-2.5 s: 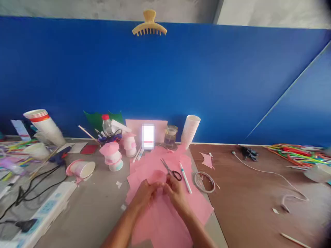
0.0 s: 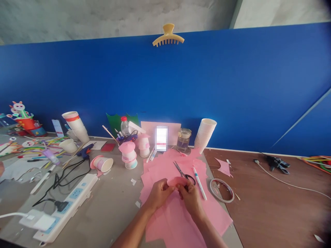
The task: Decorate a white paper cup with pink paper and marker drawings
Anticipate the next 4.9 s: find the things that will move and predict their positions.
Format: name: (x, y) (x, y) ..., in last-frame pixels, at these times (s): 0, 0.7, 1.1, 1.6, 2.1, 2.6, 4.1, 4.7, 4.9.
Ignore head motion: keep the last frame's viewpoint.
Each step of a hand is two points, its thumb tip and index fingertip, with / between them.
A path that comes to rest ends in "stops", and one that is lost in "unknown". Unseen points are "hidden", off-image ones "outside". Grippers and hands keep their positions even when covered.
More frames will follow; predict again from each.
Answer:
pink paper circle: (177, 183) (179, 182) (181, 180) (178, 181) (169, 178) (170, 179) (160, 171) (156, 168) (155, 168)
black-handled scissors: (184, 175) (184, 175) (184, 175) (184, 175) (184, 175) (184, 175) (184, 175) (185, 179) (200, 189)
left hand: (174, 187)/(168, 191) (163, 184)/(165, 187) (174, 183)/(170, 179) (178, 183)/(176, 187) (172, 181)/(171, 182) (172, 182)/(167, 184) (161, 171)/(158, 176) (157, 169)/(154, 176) (157, 169)/(154, 176)
right hand: (179, 185)/(179, 186) (179, 183)/(181, 187) (180, 182)/(184, 188) (176, 182)/(180, 187) (187, 173)/(189, 168) (184, 139)/(185, 130) (178, 170)/(175, 165) (192, 183)/(188, 178) (208, 197)/(205, 194)

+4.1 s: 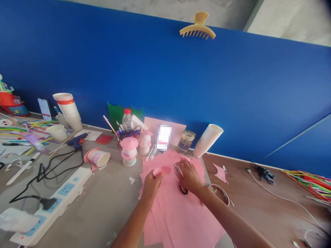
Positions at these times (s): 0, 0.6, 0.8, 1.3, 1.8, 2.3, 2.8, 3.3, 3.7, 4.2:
pink paper circle: (162, 172) (157, 168) (157, 167) (165, 172) (169, 176) (174, 182) (178, 185) stops
black-handled scissors: (181, 180) (186, 182) (202, 194) (223, 216) (231, 221) stops
white marker with blue band: (199, 186) (199, 186) (199, 186) (199, 186) (202, 179) (190, 187) (189, 192) (192, 191) (199, 191) (196, 189)
left hand: (163, 172)/(160, 177) (160, 170)/(155, 176) (159, 169)/(155, 176) (164, 174)/(159, 179) (168, 178)/(163, 181) (174, 184)/(172, 185) (180, 187)/(180, 189) (177, 188)/(174, 190) (174, 188)/(171, 190) (178, 189)/(168, 189)
right hand: (179, 172)/(176, 166) (192, 186)/(188, 181) (208, 202)/(204, 198) (223, 217)/(217, 211) (201, 187)/(196, 178) (182, 189)/(186, 182) (182, 190)/(185, 184) (185, 190)/(187, 183) (191, 189)/(194, 182) (187, 187)/(189, 180)

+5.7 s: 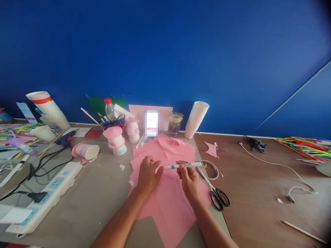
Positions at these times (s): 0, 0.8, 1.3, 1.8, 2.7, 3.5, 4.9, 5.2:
white marker with blue band: (183, 165) (181, 166) (179, 168) (179, 168) (180, 164) (181, 165) (197, 160) (181, 181)
left hand: (161, 167)/(162, 164) (169, 174)/(172, 176) (167, 170)/(171, 170) (172, 176)/(170, 177) (176, 174)/(173, 185) (179, 177)/(177, 181) (146, 154)/(147, 155) (147, 157)/(147, 161)
right hand: (180, 164)/(176, 165) (178, 164)/(173, 169) (185, 159)/(179, 165) (186, 159)/(180, 165) (177, 165)/(172, 176) (178, 165)/(170, 174) (190, 156)/(187, 155) (172, 172)/(169, 167)

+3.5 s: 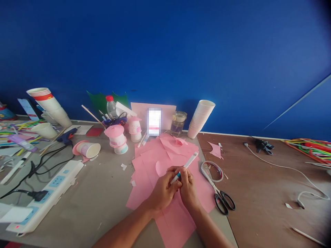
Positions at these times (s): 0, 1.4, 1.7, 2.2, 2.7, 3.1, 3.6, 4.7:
pink paper circle: (162, 167) (162, 167) (162, 167) (163, 171) (165, 174) (168, 176) stops
white marker with blue band: (185, 167) (201, 162) (185, 183) (177, 184) (179, 181) (180, 182) (188, 169) (184, 170)
left hand: (182, 179)/(180, 183) (148, 154)/(149, 155) (149, 157)/(149, 162) (153, 170)/(163, 166) (158, 169)/(164, 169) (167, 181)/(168, 174) (168, 182)/(165, 179) (168, 184)/(166, 177)
right hand: (181, 166)/(173, 175) (195, 158)/(191, 156) (175, 173)/(172, 168) (172, 180)/(165, 174) (175, 178)/(168, 171) (176, 178)/(167, 171) (178, 169)/(177, 172) (175, 172)/(176, 178)

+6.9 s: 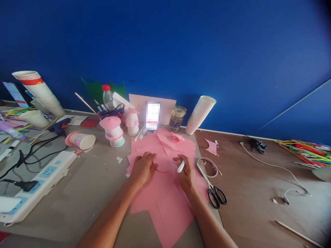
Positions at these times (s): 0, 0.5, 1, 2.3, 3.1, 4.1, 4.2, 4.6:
white marker with blue band: (182, 166) (176, 167) (174, 169) (185, 166) (184, 165) (182, 167) (182, 167) (192, 165)
left hand: (155, 163)/(157, 156) (158, 163)/(161, 160) (157, 166)/(154, 159) (165, 169)/(168, 152) (166, 175)/(171, 156) (167, 178)/(175, 161) (167, 175)/(175, 159) (153, 155)/(151, 151)
right hand: (178, 162)/(176, 157) (178, 168)/(171, 160) (175, 168)/(170, 161) (184, 162)/(175, 166) (181, 161)/(171, 170) (175, 164)/(171, 175) (175, 163)/(169, 174) (185, 161)/(185, 153)

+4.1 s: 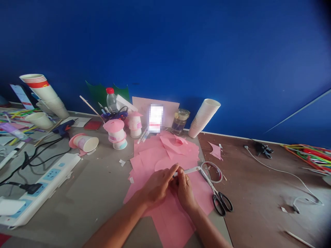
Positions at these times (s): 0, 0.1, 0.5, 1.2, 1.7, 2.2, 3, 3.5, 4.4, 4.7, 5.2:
pink paper circle: (162, 165) (162, 165) (162, 165) (166, 174) (165, 179) (166, 178) (166, 179) (168, 173) (175, 199) (175, 199) (175, 206)
white marker with blue band: (186, 172) (186, 172) (196, 170) (181, 166) stops
left hand: (170, 183)/(179, 165) (171, 180)/(179, 163) (156, 158)/(154, 155) (156, 169)/(155, 167) (155, 168)/(158, 168) (160, 166)/(158, 161) (159, 171)/(161, 169) (164, 163)/(161, 166) (162, 160)/(166, 161) (159, 158)/(165, 161) (161, 159)/(165, 165)
right hand: (179, 168)/(175, 180) (179, 167)/(172, 179) (189, 165)/(189, 157) (188, 170)/(183, 153) (181, 169)/(178, 155) (176, 169)/(175, 158) (176, 169)/(175, 158) (176, 170)/(176, 159) (181, 164)/(186, 154) (180, 171)/(179, 165) (180, 190)/(171, 192)

